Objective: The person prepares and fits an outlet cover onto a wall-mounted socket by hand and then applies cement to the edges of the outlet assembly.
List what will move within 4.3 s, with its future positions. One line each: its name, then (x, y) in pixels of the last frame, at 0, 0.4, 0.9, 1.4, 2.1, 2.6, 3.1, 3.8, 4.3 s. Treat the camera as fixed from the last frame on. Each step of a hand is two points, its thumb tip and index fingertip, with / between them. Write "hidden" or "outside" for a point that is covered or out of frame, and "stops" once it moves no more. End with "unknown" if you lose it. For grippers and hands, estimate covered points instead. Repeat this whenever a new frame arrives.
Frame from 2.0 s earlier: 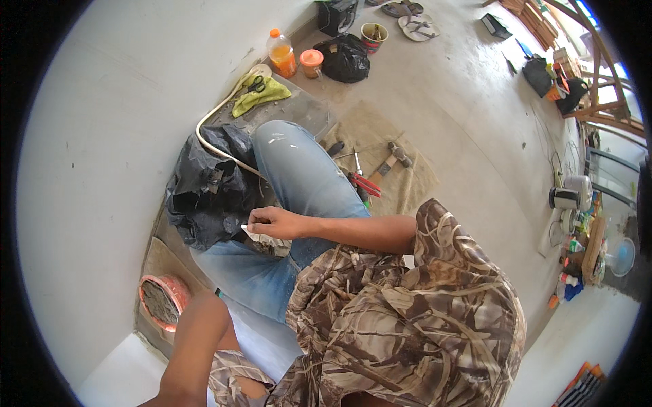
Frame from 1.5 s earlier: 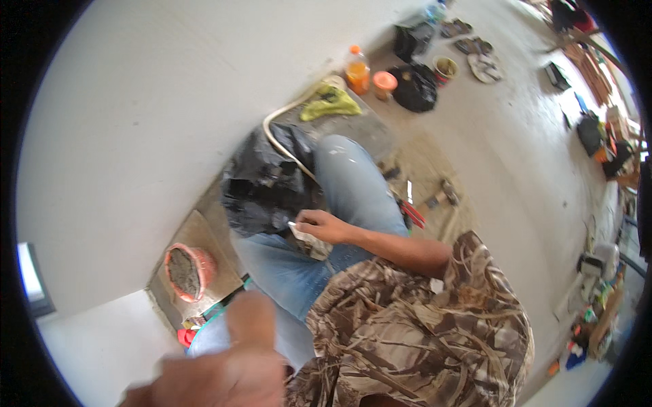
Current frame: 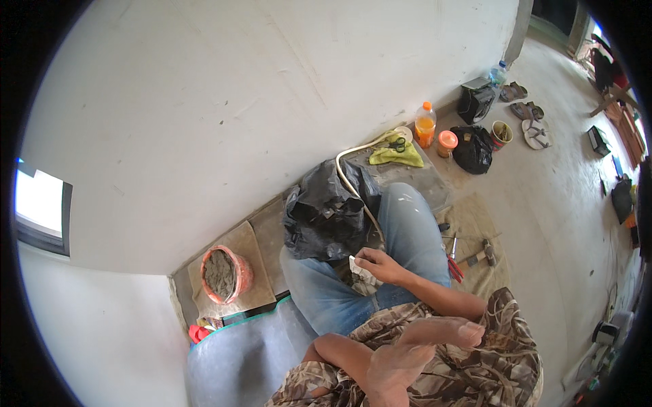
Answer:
white square electrical socket: (357, 266) (356, 267) (358, 266) (357, 267) (364, 270) (362, 272) (359, 263) (351, 262) (366, 254)
left hand: outside/(405, 353) outside/(400, 335) outside/(340, 362) (341, 272)/(345, 266) (318, 150)/(325, 149) (291, 216)/(299, 214) (335, 264)/(349, 261) (332, 263)/(340, 262) (316, 266)/(327, 260)
right hand: (356, 261)/(357, 264) (356, 261)/(356, 265) (357, 261)/(356, 264) (359, 262)/(359, 265) (364, 257)/(365, 261) (368, 252)/(365, 259) (369, 245)/(362, 251) (362, 252)/(359, 240) (374, 234)/(361, 241)

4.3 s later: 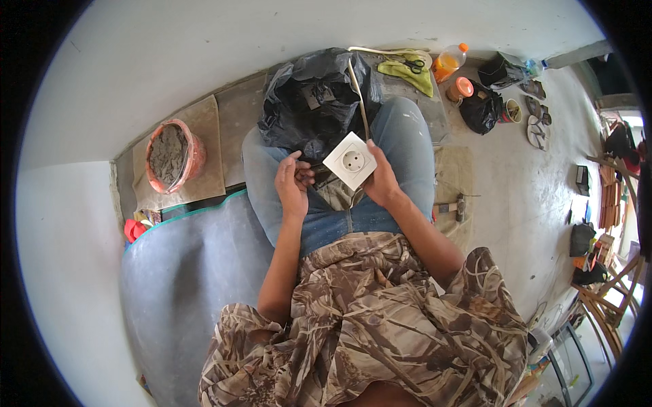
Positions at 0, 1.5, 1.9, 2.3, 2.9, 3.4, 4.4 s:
white square electrical socket: (351, 161) (305, 164) (313, 166) (312, 169) (316, 182) (317, 175) hidden
red-handled pliers: (433, 210) (433, 210) (433, 210) (429, 199) (430, 186) (435, 196) (435, 196)
left hand: (290, 159)/(303, 154) (299, 154)/(300, 150) (308, 157)/(307, 151) (309, 159)/(309, 155) (317, 160)/(313, 165) (304, 155)/(313, 158) unknown
right hand: (370, 141)/(350, 145) (446, 149)/(436, 144) (434, 199)/(439, 195) (414, 197)/(419, 195) (422, 186)/(424, 189) (436, 172)/(440, 171) (439, 173)/(439, 171)

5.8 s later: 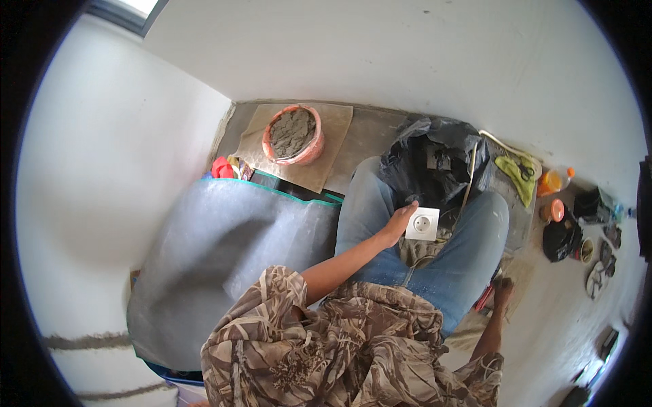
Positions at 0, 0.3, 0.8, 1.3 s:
left hand: (415, 203)/(422, 212) (419, 200)/(426, 214) (423, 201)/(426, 215) (421, 199)/(419, 193)
right hand: (500, 277)/(503, 281) (504, 277)/(504, 280) (500, 278)/(503, 281) (527, 245)/(533, 234)

